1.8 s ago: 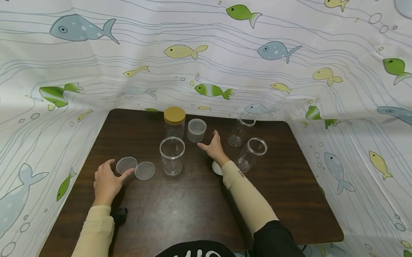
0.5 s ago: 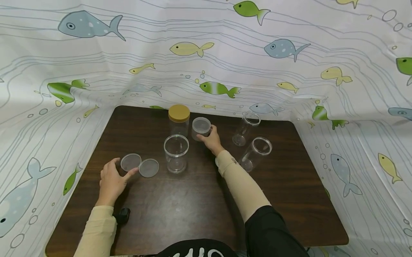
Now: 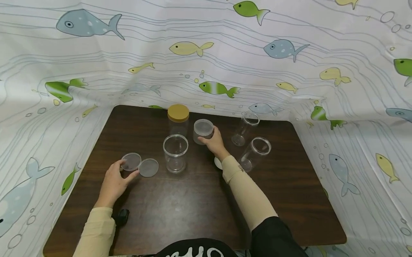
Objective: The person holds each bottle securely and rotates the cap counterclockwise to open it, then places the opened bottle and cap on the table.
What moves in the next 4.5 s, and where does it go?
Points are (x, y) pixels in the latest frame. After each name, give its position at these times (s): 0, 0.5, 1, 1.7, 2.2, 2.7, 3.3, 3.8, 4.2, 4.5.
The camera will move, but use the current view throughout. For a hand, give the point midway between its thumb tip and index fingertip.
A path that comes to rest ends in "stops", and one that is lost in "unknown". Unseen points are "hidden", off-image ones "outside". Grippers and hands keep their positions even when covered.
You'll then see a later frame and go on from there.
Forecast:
short clear plastic jar: (202, 135) (207, 141) (199, 165) (191, 186) (193, 190) (197, 188) (193, 186) (195, 184) (196, 188) (196, 183)
clear plastic screw lid: (203, 127) (207, 132) (191, 158) (180, 180) (180, 184) (180, 184) (178, 180) (181, 179) (182, 183) (181, 178)
left hand: (125, 167) (126, 162) (162, 162) (185, 182) (186, 187) (187, 185) (185, 178) (187, 178) (187, 182) (187, 178)
right hand: (201, 132) (206, 137) (192, 162) (183, 185) (182, 188) (189, 188) (194, 182) (191, 188) (194, 185) (194, 184)

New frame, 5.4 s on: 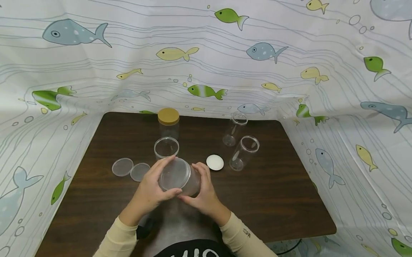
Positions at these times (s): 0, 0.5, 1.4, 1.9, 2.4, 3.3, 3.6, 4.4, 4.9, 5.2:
clear plastic screw lid: (174, 175) (173, 177) (175, 181) (177, 183) (179, 177) (179, 176) (179, 179) (177, 177) (152, 171) (150, 175)
left hand: (175, 175) (174, 177) (176, 182) (179, 183) (175, 179) (175, 177) (167, 177) (173, 178) (144, 169) (141, 168)

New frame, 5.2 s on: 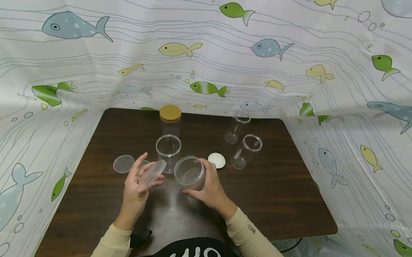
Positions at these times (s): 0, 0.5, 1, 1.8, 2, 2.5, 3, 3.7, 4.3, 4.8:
short clear plastic jar: (191, 174) (201, 167) (202, 165) (200, 166) (201, 167) (199, 167) (201, 169) (204, 169) (197, 167) (197, 167)
clear plastic screw lid: (152, 174) (140, 171) (124, 165) (119, 168) (116, 172) (122, 181) stops
left hand: (143, 167) (129, 168) (119, 167) (114, 173) (105, 175) (111, 183) (108, 182) (105, 181) (110, 180) (116, 183)
right hand: (186, 177) (197, 166) (198, 166) (198, 167) (198, 167) (198, 168) (200, 170) (203, 168) (200, 143) (186, 129)

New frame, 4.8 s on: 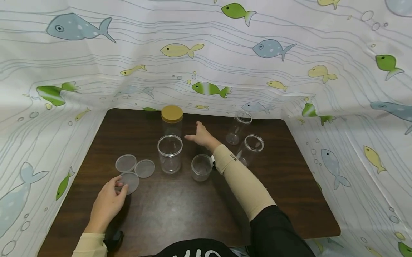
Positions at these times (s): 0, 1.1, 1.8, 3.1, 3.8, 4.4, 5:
tall clear jar with yellow lid: (172, 126) (172, 127) (179, 131) (186, 180) (188, 186) (189, 191) (187, 197)
yellow screw lid: (172, 113) (172, 113) (179, 117) (169, 174) (175, 180) (170, 185) (170, 189)
left hand: (119, 183) (118, 186) (119, 181) (164, 172) (176, 176) (173, 183) (161, 182)
right hand: (188, 129) (172, 117) (177, 121) (171, 176) (176, 182) (179, 189) (179, 195)

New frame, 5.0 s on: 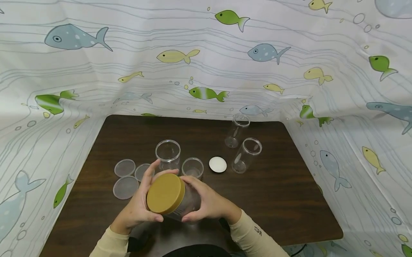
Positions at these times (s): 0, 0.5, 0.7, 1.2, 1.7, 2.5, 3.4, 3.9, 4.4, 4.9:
tall clear jar with yellow lid: (183, 202) (181, 197) (181, 197) (184, 218) (182, 205) (183, 202) (182, 192) (182, 204) (183, 198) (183, 207)
yellow screw lid: (165, 193) (165, 187) (165, 185) (166, 201) (163, 192) (161, 189) (164, 182) (164, 195) (165, 189) (164, 200)
left hand: (158, 187) (161, 185) (162, 184) (161, 194) (159, 190) (160, 188) (161, 183) (156, 190) (161, 188) (152, 194)
right hand: (176, 200) (172, 197) (173, 196) (180, 202) (174, 198) (182, 191) (175, 194) (177, 203) (176, 198) (177, 207)

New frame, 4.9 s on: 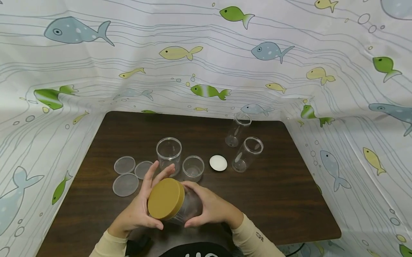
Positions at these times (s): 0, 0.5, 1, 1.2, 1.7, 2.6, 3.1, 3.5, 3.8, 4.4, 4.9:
tall clear jar with yellow lid: (184, 206) (184, 199) (184, 202) (185, 207) (186, 195) (185, 206) (186, 195) (186, 190) (187, 199) (187, 197) (186, 203)
yellow screw lid: (166, 198) (166, 190) (166, 195) (167, 200) (169, 186) (168, 197) (169, 187) (170, 181) (170, 190) (170, 189) (168, 196)
left hand: (154, 193) (161, 188) (155, 190) (159, 194) (165, 186) (160, 192) (164, 184) (165, 180) (160, 187) (168, 189) (158, 191)
right hand: (178, 206) (176, 199) (178, 202) (179, 207) (179, 196) (179, 205) (180, 196) (181, 191) (181, 198) (180, 196) (179, 203)

